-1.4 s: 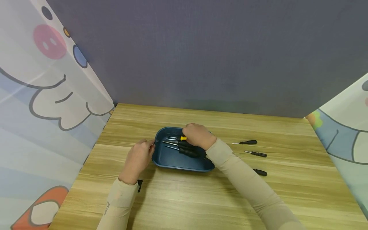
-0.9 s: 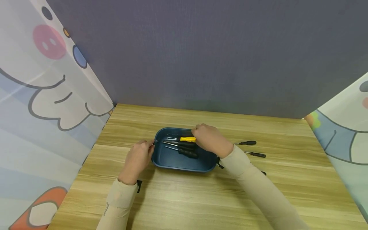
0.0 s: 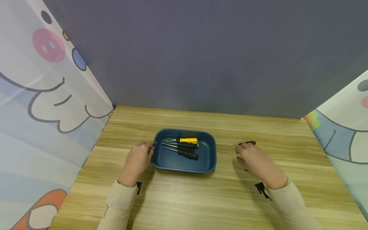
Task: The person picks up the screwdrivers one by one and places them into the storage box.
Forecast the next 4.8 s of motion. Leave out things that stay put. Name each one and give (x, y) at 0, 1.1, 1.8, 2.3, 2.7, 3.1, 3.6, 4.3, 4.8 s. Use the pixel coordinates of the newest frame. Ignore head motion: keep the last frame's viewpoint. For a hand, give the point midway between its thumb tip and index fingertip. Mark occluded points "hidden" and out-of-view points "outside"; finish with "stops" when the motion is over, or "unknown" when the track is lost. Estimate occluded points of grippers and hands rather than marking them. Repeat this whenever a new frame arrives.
black-handled screwdriver: hidden (253, 171) (250, 166) (229, 151) (205, 144) (182, 142) (177, 147) (180, 147) (180, 147)
right hand: (240, 160) (260, 180) (257, 173) (238, 158) (209, 147) (186, 145) (179, 150) (184, 145) (205, 143)

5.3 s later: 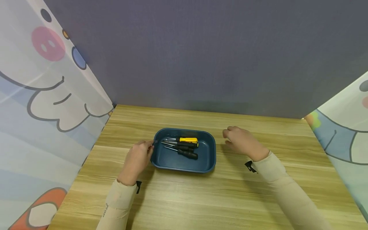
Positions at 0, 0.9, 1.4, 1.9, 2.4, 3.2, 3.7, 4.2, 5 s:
small black screwdriver with rounded handle: (245, 143) (244, 143) (244, 143) (240, 139) (223, 132) (181, 138) (182, 139) stops
right hand: (228, 143) (248, 145) (247, 146) (245, 144) (229, 136) (184, 142) (183, 142) (190, 140) (224, 147)

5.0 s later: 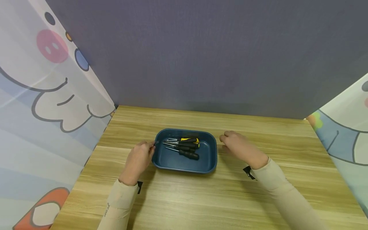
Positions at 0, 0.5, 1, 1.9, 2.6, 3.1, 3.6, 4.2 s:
small black screwdriver with slim handle: hidden hidden (256, 155) (256, 155) (242, 145) (212, 137) (183, 139) (176, 144)
right hand: (225, 147) (249, 150) (263, 159) (263, 161) (251, 149) (221, 141) (189, 143) (185, 147)

